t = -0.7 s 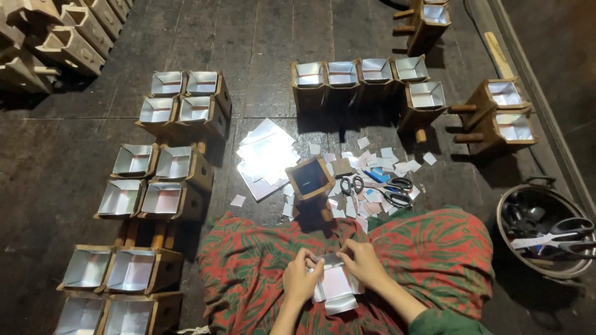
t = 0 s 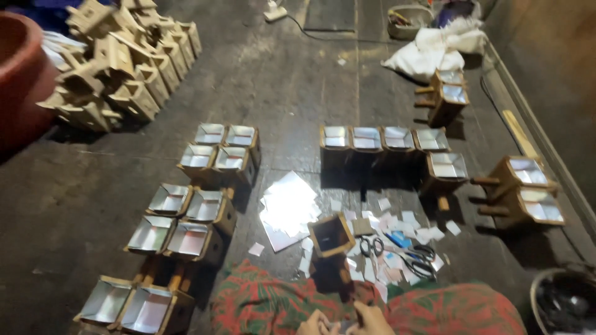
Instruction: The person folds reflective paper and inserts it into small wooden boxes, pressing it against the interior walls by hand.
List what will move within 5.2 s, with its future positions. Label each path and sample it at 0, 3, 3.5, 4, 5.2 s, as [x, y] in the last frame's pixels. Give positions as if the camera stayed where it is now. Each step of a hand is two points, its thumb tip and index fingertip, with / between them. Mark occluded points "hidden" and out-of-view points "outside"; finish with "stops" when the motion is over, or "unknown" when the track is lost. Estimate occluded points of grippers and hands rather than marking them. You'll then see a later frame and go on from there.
folded silver reflective paper liner: [343, 329] hidden hidden [333, 333] outside

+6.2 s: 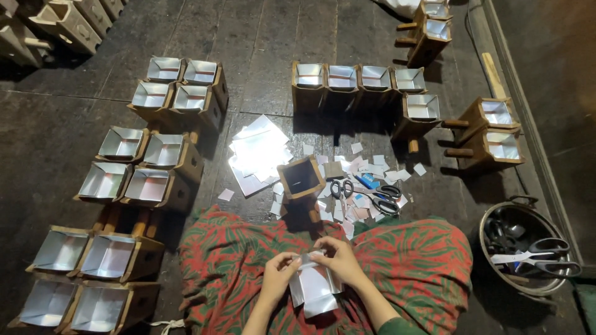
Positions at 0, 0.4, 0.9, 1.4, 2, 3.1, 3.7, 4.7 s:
left hand: [299, 260]/[300, 259] [303, 267]/[295, 264] [304, 266]/[292, 268] [301, 266]/[290, 268] [307, 262]/[292, 272] [305, 260]/[289, 272] [303, 257]/[287, 269] [298, 267]/[290, 266]
right hand: [311, 256]/[315, 250] [311, 266]/[314, 259] [319, 259]/[322, 255] [296, 260]/[319, 252] [319, 259]/[324, 259] [318, 268]/[322, 258] [302, 269]/[317, 255] [298, 262]/[316, 257]

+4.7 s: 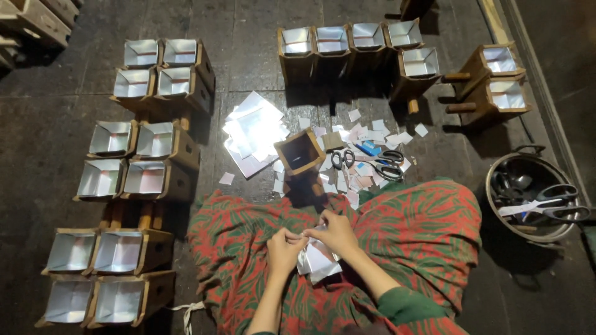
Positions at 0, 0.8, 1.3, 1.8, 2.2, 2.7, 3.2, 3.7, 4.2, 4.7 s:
folded silver reflective paper liner: [318, 258] [320, 251] [311, 228] [314, 225] [316, 230] [317, 251] [318, 250] [315, 256] [319, 249] [317, 251]
left hand: [305, 239]/[297, 238] [302, 235]/[297, 244] [285, 225]/[284, 233] [291, 223]/[293, 224] [295, 226]/[298, 227] [308, 237]/[300, 232] [309, 235]/[298, 233] [304, 239]/[295, 234] [302, 233]/[297, 235] [302, 232]/[295, 240]
right hand: [304, 234]/[322, 227] [328, 224]/[326, 224] [329, 208]/[334, 197] [327, 212]/[328, 196] [323, 218]/[324, 204] [314, 236]/[319, 221] [320, 230]/[323, 223] [302, 232]/[323, 224] [322, 225]/[326, 222] [326, 231]/[327, 227]

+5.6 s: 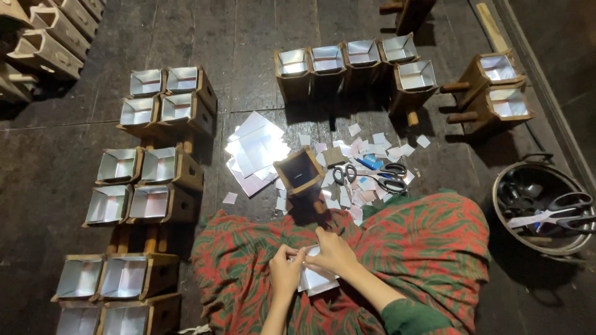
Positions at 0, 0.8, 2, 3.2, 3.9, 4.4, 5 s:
folded silver reflective paper liner: [317, 276] [317, 273] [319, 271] [318, 269] [313, 250] [319, 256] [323, 273]
left hand: [303, 250]/[296, 259] [304, 258]/[297, 256] [306, 260]/[295, 261] [308, 260]/[295, 260] [294, 248]/[290, 251] [296, 247]/[302, 253] [313, 257]/[301, 257]
right hand: [305, 256]/[321, 245] [304, 250]/[323, 244] [327, 251]/[328, 247] [310, 244]/[324, 244] [330, 235]/[333, 225] [329, 235]/[326, 231] [317, 256]/[323, 243]

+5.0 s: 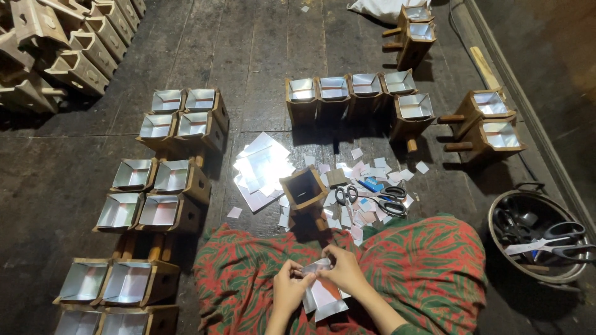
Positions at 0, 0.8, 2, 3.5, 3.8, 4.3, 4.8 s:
right hand: [318, 274]/[324, 261] [327, 270]/[331, 262] [303, 272]/[326, 264] [335, 268]/[330, 265] [331, 267]/[329, 265] [321, 271]/[329, 264] [314, 279]/[324, 264]

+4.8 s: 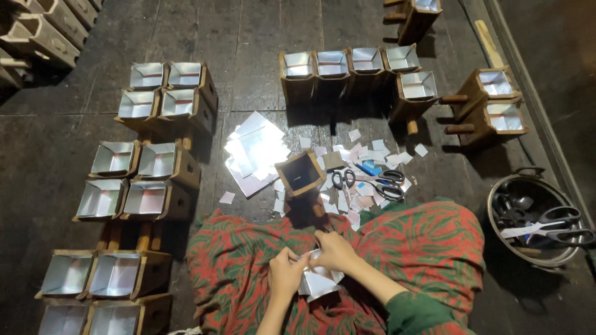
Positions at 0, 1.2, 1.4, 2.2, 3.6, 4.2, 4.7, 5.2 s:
folded silver reflective paper liner: [319, 278] [318, 277] [321, 275] [321, 274] [321, 264] [305, 240] [306, 250] [306, 223]
left hand: [308, 255]/[294, 267] [305, 265]/[296, 261] [308, 262]/[296, 264] [310, 252]/[296, 265] [300, 246]/[306, 246] [295, 249]/[282, 243] [300, 251]/[289, 236] [310, 235]/[308, 233]
right hand: [312, 264]/[323, 249] [306, 252]/[327, 249] [317, 251]/[326, 248] [327, 252]/[327, 249] [322, 232]/[329, 241] [336, 221]/[337, 232] [337, 230]/[343, 236] [354, 214]/[351, 219]

